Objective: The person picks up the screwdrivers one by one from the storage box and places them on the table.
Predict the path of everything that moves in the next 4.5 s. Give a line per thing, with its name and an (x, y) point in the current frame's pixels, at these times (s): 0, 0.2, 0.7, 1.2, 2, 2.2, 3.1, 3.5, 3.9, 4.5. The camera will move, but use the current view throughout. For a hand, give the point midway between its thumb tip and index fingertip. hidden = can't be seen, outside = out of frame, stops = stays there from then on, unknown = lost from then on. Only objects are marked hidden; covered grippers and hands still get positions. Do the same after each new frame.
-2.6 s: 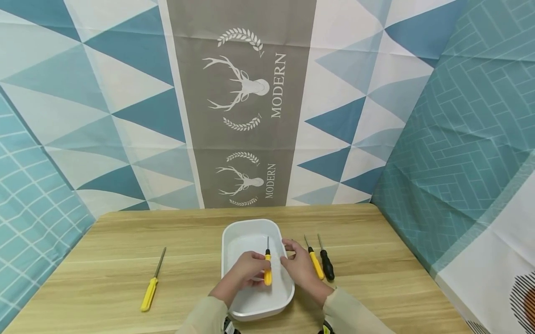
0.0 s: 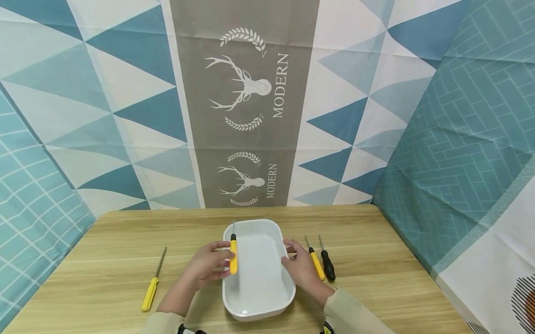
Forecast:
small yellow screwdriver with black collar: (233, 251) (229, 250) (221, 252) (219, 255) (211, 260) (209, 262) (194, 271) (187, 273) (181, 274) (179, 275)
left hand: (227, 253) (222, 252) (215, 253) (211, 255) (205, 260) (202, 262) (186, 272) (179, 275) (173, 276) (171, 276)

